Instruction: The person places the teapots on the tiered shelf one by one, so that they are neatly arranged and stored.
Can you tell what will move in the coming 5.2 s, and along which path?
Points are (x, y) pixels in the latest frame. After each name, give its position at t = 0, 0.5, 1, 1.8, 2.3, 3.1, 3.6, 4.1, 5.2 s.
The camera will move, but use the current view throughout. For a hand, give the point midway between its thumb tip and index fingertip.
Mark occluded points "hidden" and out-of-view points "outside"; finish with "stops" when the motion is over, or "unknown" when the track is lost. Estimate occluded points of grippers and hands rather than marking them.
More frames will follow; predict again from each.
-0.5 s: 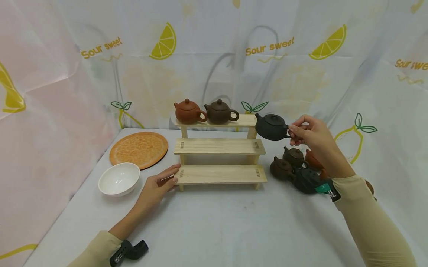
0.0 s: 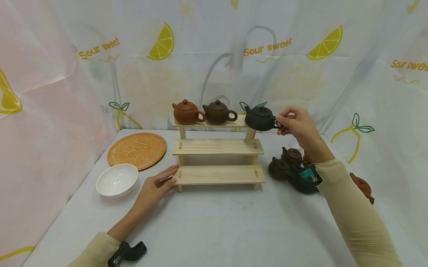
black clay teapot: (260, 119) (252, 115) (247, 115) stops
right hand: (273, 118) (265, 113) (260, 113) (258, 112) (266, 111) (282, 137) (287, 152) (300, 159) (318, 174)

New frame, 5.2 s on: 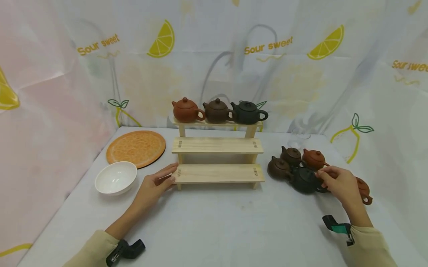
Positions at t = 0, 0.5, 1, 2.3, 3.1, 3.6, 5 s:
dark green clay teapot: (305, 180) (305, 180) (305, 182) (309, 168) (290, 152) (277, 148) (241, 143)
right hand: (318, 173) (319, 181) (316, 186) (322, 173) (305, 156) (293, 152) (256, 142)

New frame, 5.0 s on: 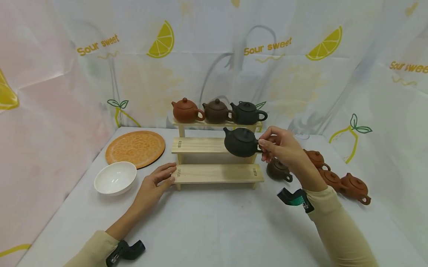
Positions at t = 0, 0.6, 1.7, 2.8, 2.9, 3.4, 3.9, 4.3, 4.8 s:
dark green clay teapot: (241, 142) (228, 142) (204, 139) (190, 140) stops
right hand: (256, 143) (242, 142) (216, 138) (201, 138) (200, 138) (200, 139) (199, 139) (202, 138) (215, 141)

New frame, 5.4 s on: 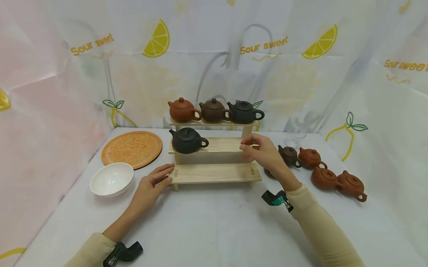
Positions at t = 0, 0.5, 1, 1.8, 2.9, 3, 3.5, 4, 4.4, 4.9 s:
dark brown clay teapot: (271, 172) (271, 172) (271, 172) (271, 172) (275, 169) (276, 169) (276, 169) (278, 164) (280, 162) (278, 156)
right hand: (238, 146) (258, 154) (278, 161) (284, 171) (285, 173) (285, 173) (287, 171) (290, 168) (291, 166) (291, 161)

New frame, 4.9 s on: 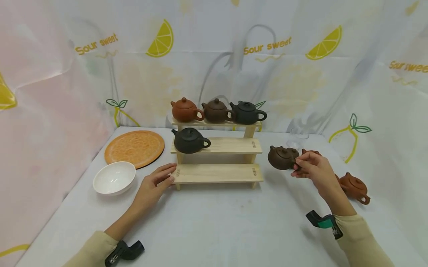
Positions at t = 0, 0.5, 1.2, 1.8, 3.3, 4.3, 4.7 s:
dark brown clay teapot: (281, 158) (275, 151) (254, 143) (236, 140) (219, 139) stops
right hand: (293, 162) (288, 154) (266, 144) (247, 140) (231, 139) (284, 154) (297, 158)

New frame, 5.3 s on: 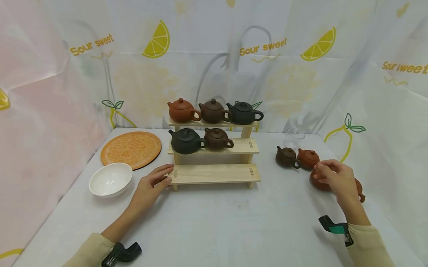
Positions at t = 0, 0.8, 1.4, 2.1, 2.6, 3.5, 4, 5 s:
red-brown clay teapot: (320, 181) (320, 181) (320, 181) (322, 179) (318, 172) (304, 157) (291, 151) (267, 141)
right hand: (315, 164) (339, 177) (339, 184) (332, 185) (331, 176) (316, 160) (303, 153) (278, 143)

